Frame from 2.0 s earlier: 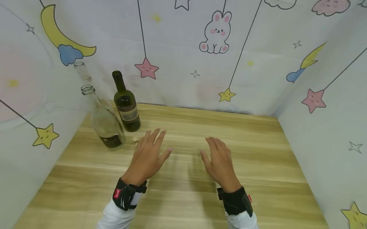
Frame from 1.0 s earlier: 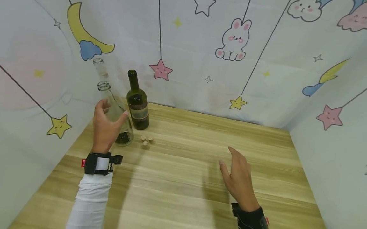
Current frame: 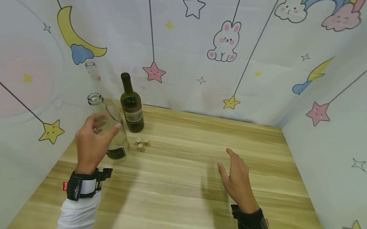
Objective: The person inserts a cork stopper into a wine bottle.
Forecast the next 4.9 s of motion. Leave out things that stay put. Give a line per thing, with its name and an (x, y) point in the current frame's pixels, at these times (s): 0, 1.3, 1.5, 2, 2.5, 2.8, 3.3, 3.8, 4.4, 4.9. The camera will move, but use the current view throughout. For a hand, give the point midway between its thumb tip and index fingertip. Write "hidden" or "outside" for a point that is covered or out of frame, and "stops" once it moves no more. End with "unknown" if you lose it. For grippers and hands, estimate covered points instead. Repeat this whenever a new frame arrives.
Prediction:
clear glass bottle with black label: (110, 130) (190, 173) (192, 175) (192, 176) (192, 175) (189, 178) stops
left hand: (112, 120) (194, 166) (196, 169) (196, 170) (196, 170) (180, 152) (152, 143) (139, 153) stops
right hand: (219, 155) (216, 162) (216, 162) (214, 162) (213, 162) (207, 160) (179, 146) (158, 140) (145, 141) (148, 142)

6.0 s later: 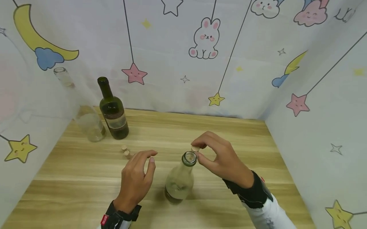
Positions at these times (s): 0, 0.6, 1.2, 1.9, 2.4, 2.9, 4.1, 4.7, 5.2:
small cork stopper: (195, 149) (197, 150) (193, 153) (192, 153) (192, 153) (192, 154) (191, 153) stops
left hand: (152, 155) (156, 155) (154, 155) (154, 154) (156, 155) (163, 156) (186, 176) stops
right hand: (191, 148) (196, 147) (190, 151) (189, 153) (190, 155) (195, 145) (185, 157) (182, 159) (181, 158)

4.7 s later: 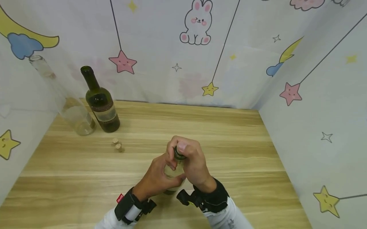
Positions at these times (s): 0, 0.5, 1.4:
right hand: (172, 154) (172, 153) (164, 154)

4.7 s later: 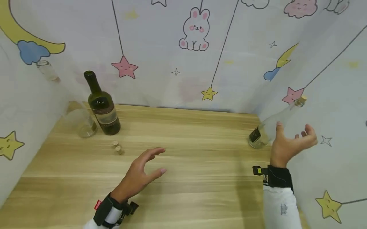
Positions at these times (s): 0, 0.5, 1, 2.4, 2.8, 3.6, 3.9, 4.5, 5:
dark green wine bottle: (103, 108) (103, 108) (103, 109) (144, 153) (158, 175) (165, 178) stops
left hand: (162, 157) (103, 116) (95, 86) (148, 133) (164, 159) (170, 166) (164, 162) (140, 154) (135, 159)
right hand: (286, 121) (256, 134) (247, 143) (233, 152) (215, 150) (201, 148) (180, 148) (135, 146) (119, 142)

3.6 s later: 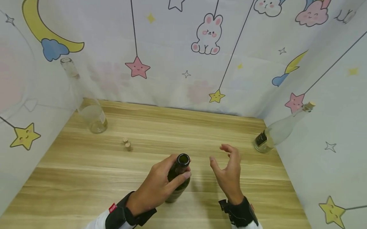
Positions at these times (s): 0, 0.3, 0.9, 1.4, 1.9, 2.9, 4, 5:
small cork stopper: (128, 146) (128, 146) (128, 146) (128, 146) (127, 145) (178, 137) (189, 150) (189, 156)
left hand: (187, 167) (183, 163) (155, 154) (150, 159) (146, 162) (154, 157) (159, 155) (173, 159)
right hand: (213, 150) (192, 150) (147, 146) (130, 143) (126, 145) (175, 136) (189, 149) (183, 145)

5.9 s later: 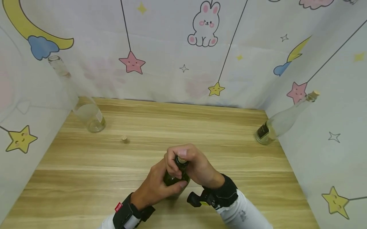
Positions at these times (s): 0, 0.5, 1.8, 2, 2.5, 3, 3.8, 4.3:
dark green wine bottle: (175, 177) (175, 178) (173, 176) (173, 174) (239, 151) (286, 142) (288, 138) (287, 138)
small cork stopper: (182, 158) (181, 158) (183, 156) (184, 154) (272, 123) (329, 114) (327, 113) (326, 112)
left hand: (181, 172) (181, 171) (181, 171) (183, 168) (174, 157) (166, 154) (161, 149) (161, 149)
right hand: (175, 162) (175, 162) (167, 165) (170, 162) (246, 127) (301, 115) (301, 113) (300, 110)

